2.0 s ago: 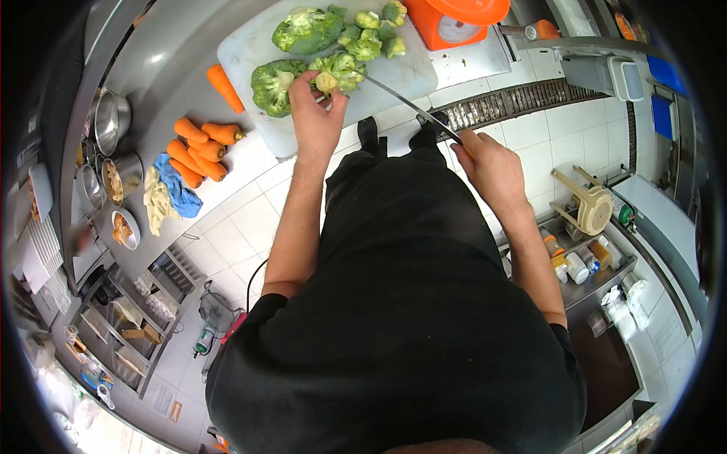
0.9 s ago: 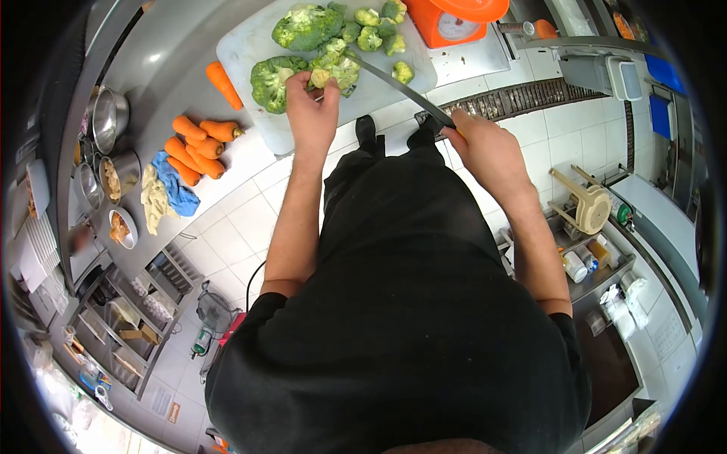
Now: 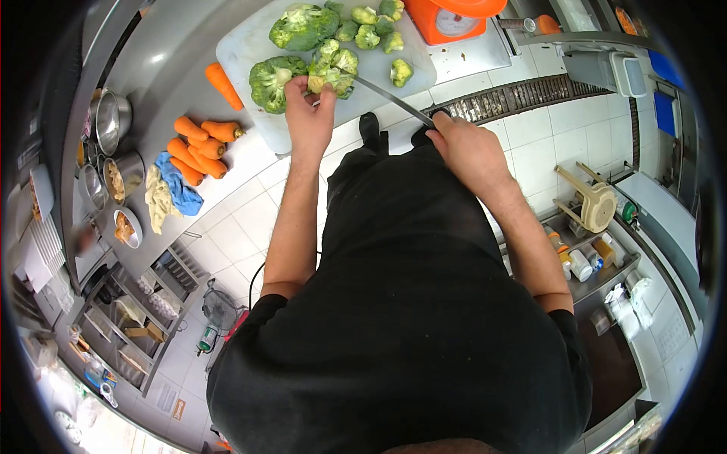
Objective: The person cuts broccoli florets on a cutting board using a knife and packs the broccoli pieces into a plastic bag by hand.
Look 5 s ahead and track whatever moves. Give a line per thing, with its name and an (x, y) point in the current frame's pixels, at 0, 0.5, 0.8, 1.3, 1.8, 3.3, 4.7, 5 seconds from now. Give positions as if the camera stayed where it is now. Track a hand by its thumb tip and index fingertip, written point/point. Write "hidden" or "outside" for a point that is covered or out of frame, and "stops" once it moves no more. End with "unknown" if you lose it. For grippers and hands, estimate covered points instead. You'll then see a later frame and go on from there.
knife with yellow handle: (407, 108) (433, 102) (423, 113) (416, 111) (396, 99) (388, 105) (418, 113) (425, 110)
small broccoli head with leafy stalk: (331, 72) (331, 77) (336, 79) (344, 78) (344, 77) (325, 86) (244, 52) (244, 52)
left hand: (330, 84)/(311, 79) (329, 97)/(313, 79) (326, 108)/(326, 83) (324, 106)/(338, 84) (323, 106)/(339, 82) (324, 99)/(313, 77) (332, 93)/(323, 71) (347, 88)/(332, 66)
right hand: (433, 134)/(446, 131) (464, 136)/(478, 135) (459, 145)/(471, 145) (451, 139)/(462, 137) (438, 128)/(449, 124) (397, 119)/(412, 119) (449, 154)/(463, 150) (456, 147)/(472, 145)

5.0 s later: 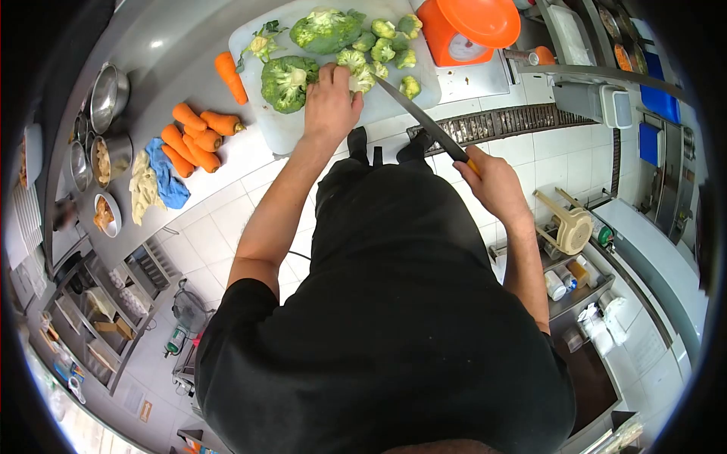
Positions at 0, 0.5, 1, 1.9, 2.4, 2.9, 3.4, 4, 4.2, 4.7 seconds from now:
knife with yellow handle: (432, 127) (421, 131) (414, 125) (403, 113) (412, 128) (409, 133) (395, 122) (408, 106) (410, 107) (462, 131)
broccoli chunk: (357, 72) (355, 89) (357, 86) (357, 93) (358, 103) (357, 106) (351, 106) (354, 82) stops
left hand: (357, 97)/(346, 73) (358, 101)/(345, 86) (355, 98)/(349, 83) (355, 105)/(343, 92) (365, 114)/(349, 102) (366, 112)/(351, 100) (360, 110)/(345, 100) (362, 92)/(348, 78) (363, 90)/(345, 73) (363, 114)/(335, 81)
right hand: (457, 165)/(471, 164) (450, 167)/(462, 164) (449, 165)/(458, 160) (433, 140)/(441, 137) (450, 162)/(460, 160) (446, 169)/(455, 165) (427, 150)/(435, 146) (434, 134)/(445, 132) (437, 138)/(450, 137) (470, 160)/(474, 171)

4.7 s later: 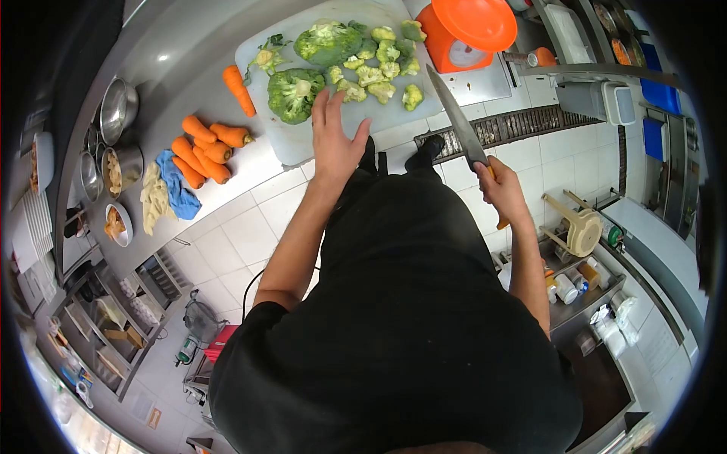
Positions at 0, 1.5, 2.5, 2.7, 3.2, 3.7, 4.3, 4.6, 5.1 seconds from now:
knife with yellow handle: (466, 136) (429, 123) (447, 105) (429, 89) (393, 87) stops
handful of broccoli florets: (373, 79) (389, 68) (352, 102) (343, 160) (339, 203) (327, 211) (315, 168) (293, 127) hidden
clear plastic bag of broccoli: hidden hidden (306, 156) (306, 156) (306, 156) (298, 161) (298, 145) (291, 155) (301, 150)
left hand: (368, 123)/(339, 91) (402, 75)/(368, 57) (371, 90)/(339, 96) (351, 154)/(333, 142) (330, 200)/(328, 193) (319, 208)/(320, 204) (296, 164)/(302, 157) (300, 120)/(300, 119) (318, 113)/(304, 112)
right hand: (474, 165)/(479, 176) (429, 131)/(435, 138) (452, 117)/(459, 119) (448, 106)/(448, 97) (421, 99)/(412, 80) (314, 163)/(313, 137) (351, 148)/(343, 147) (345, 158)/(339, 155) (342, 149)/(334, 149)

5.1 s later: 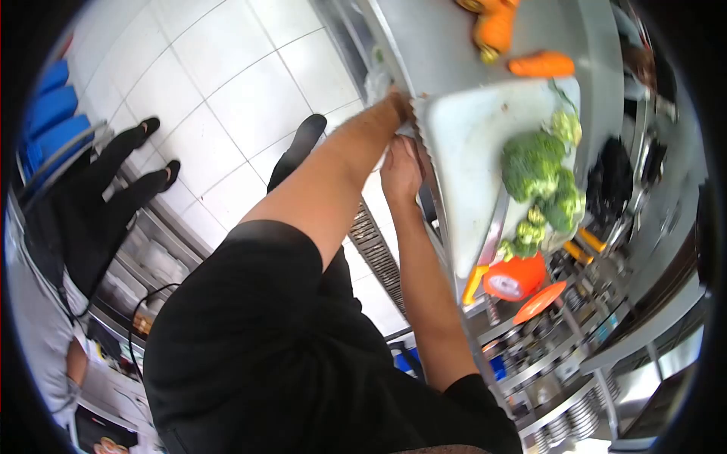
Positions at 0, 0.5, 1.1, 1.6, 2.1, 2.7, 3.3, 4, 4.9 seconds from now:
handful of broccoli florets: (528, 233) (528, 233) (528, 233) (540, 206) (556, 257) (437, 296) (407, 150) hidden hidden
single broccoli floret: (505, 251) (505, 251) (505, 251) (505, 251) (503, 250) (386, 197) hidden hidden hidden
clear plastic bag of broccoli: (379, 77) (385, 96) (392, 124) (392, 124) (392, 124) (392, 124) (390, 99) (393, 99) (390, 87)
left hand: (423, 99)/(424, 79) (405, 126)/(425, 104) (377, 212)/(385, 168) (305, 187)/(291, 149) (509, 273)/(519, 261) (399, 204)/(395, 201) (404, 95)/(393, 75) (405, 59)/(413, 55) (375, 70)/(376, 69)
right hand: (392, 148)/(390, 136) (388, 247)/(391, 229) (527, 230)/(561, 242) (533, 218)/(561, 210) (553, 275)/(578, 270) (431, 328)/(444, 294) (406, 139)/(403, 134) (433, 93)/(416, 80) (453, 95)/(448, 83)

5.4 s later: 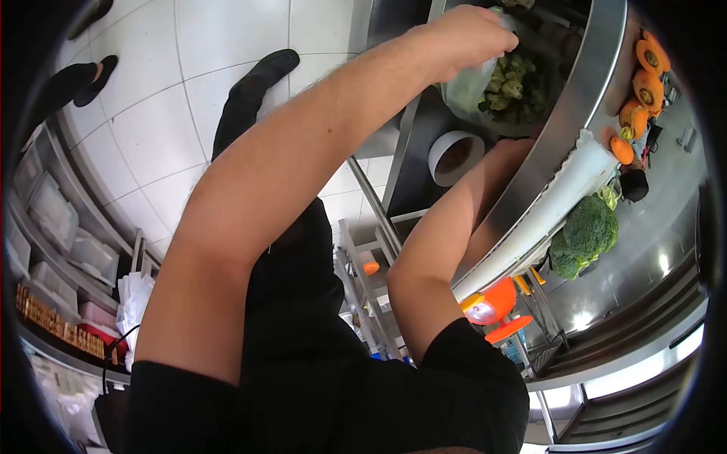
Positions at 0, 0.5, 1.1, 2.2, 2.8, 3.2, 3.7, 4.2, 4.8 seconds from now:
knife with yellow handle: (491, 284) (491, 284) (491, 284) (491, 284) (491, 287) (445, 337) (469, 344) (475, 336) (485, 333)
large broccoli head: (572, 254) (572, 254) (572, 254) (572, 254) (568, 256) (558, 316) (546, 300) stops
clear plastic bag of broccoli: (500, 82) (494, 71) (491, 76) (539, 122) stops
left hand: (512, 45)/(512, 49) (515, 61)/(502, 36) (541, 72)/(528, 55) (627, 203)/(633, 162) (569, 255)/(577, 236) (557, 308)/(576, 300) (538, 295)/(559, 289) stops
right hand: (552, 127)/(553, 118) (514, 89)/(525, 83) (522, 66)/(536, 61) (486, 335)/(508, 326) (473, 313)/(494, 302) (424, 363)/(425, 358) (448, 373)/(443, 368) (453, 366)/(449, 360) (461, 364)/(458, 357)

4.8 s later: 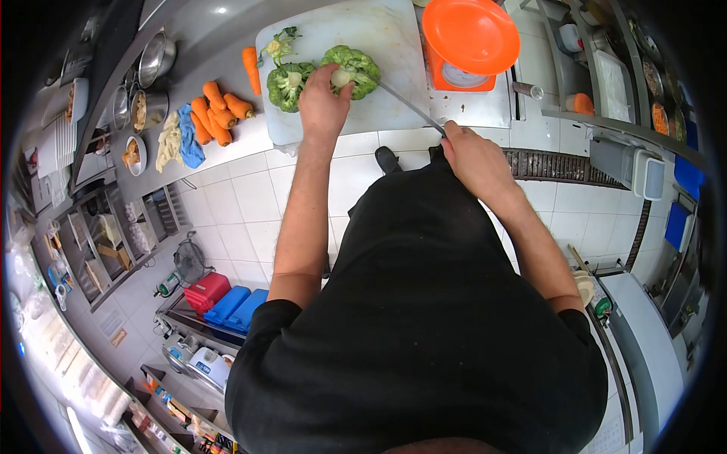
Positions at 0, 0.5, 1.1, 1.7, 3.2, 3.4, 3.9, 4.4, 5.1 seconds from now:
knife with yellow handle: (418, 111) (429, 115) (440, 106) (431, 117) (429, 112) (425, 110) (421, 110) (422, 115) (424, 98)
left hand: (351, 86)/(337, 68) (341, 82)/(332, 62) (349, 80)/(339, 62) (338, 92)/(338, 72) (346, 92)/(349, 71) (349, 94)/(355, 72) (349, 89)/(349, 67) (348, 86)/(342, 65) (354, 81)/(334, 67)
right hand: (448, 143)/(456, 137) (459, 148)/(469, 142) (467, 144)/(476, 139) (468, 154)/(477, 148) (459, 142)/(466, 135) (458, 144)/(464, 138) (448, 139)/(453, 131) (451, 148)/(458, 141) (455, 132)/(462, 127)

